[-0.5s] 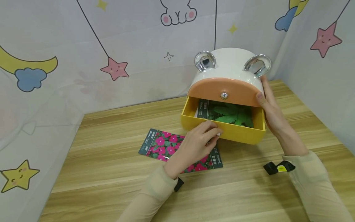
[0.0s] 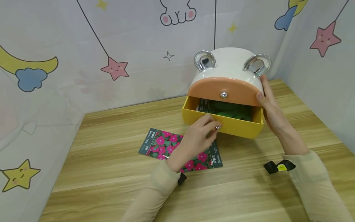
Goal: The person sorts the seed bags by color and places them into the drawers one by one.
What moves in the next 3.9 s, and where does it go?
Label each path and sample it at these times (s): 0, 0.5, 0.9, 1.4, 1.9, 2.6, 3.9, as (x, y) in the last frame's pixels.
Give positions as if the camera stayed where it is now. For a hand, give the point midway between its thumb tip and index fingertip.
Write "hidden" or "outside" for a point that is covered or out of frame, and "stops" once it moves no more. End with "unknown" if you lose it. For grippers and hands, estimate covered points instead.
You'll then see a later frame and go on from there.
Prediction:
yellow drawer: (224, 121) (225, 117) (225, 114) (225, 112) stops
left hand: (216, 129) (218, 124) (219, 120) (219, 117) (219, 115) (219, 114) (215, 128)

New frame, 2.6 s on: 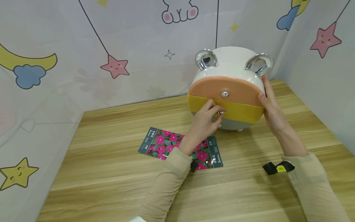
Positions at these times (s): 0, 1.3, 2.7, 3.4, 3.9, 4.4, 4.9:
left hand: (220, 114) (215, 127) stops

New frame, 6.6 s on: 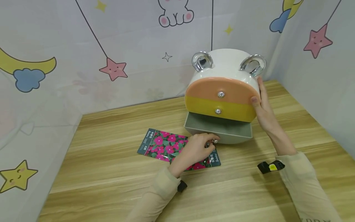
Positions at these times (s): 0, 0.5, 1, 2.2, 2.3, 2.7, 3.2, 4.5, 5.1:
pink flower seed bag: (201, 163) (201, 163) (201, 163) (201, 163) (201, 163) (201, 163) (192, 155) (192, 161) (192, 161)
left hand: (213, 141) (213, 145) (213, 149) (190, 174) (188, 172) (184, 167) (185, 163) (182, 166) (181, 170)

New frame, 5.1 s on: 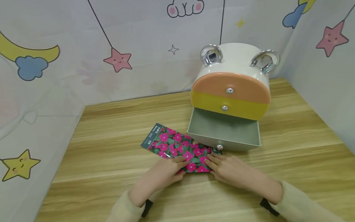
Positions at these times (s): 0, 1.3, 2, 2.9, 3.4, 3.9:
pink flower seed bag: (198, 159) (203, 161) (215, 155) (221, 137) (221, 133) (224, 129)
left hand: (184, 167) (181, 163) (188, 157) (195, 137) (201, 134) (205, 131)
right hand: (205, 165) (219, 163) (239, 159) (245, 146) (241, 141) (239, 138)

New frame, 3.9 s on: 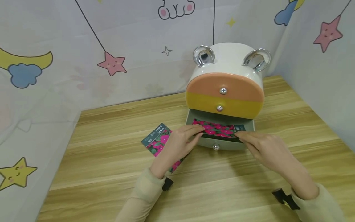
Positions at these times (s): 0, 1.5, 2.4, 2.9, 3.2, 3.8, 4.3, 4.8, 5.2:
pink flower seed bag: (161, 141) (161, 141) (161, 141) (161, 141) (161, 141) (161, 141) (161, 141) (167, 150) (167, 150)
left hand: (200, 132) (201, 132) (200, 143) (190, 152) (182, 155) (168, 153) (160, 153) stops
right hand: (234, 137) (232, 136) (225, 147) (211, 156) (205, 159) (194, 161) (181, 162) (171, 159) (168, 156)

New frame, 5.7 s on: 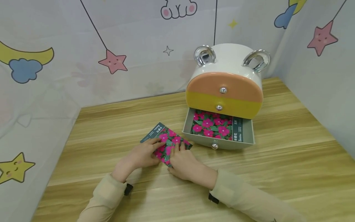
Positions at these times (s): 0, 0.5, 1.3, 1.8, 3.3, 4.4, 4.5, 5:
pink flower seed bag: (166, 144) (168, 144) (169, 143) (170, 147) (195, 143) (208, 132) (209, 132) (212, 129)
left hand: (159, 150) (158, 150) (154, 147) (154, 146) (176, 146) (196, 137) (196, 137) (200, 135)
right hand: (168, 157) (168, 159) (173, 155) (187, 156) (219, 148) (234, 140) stops

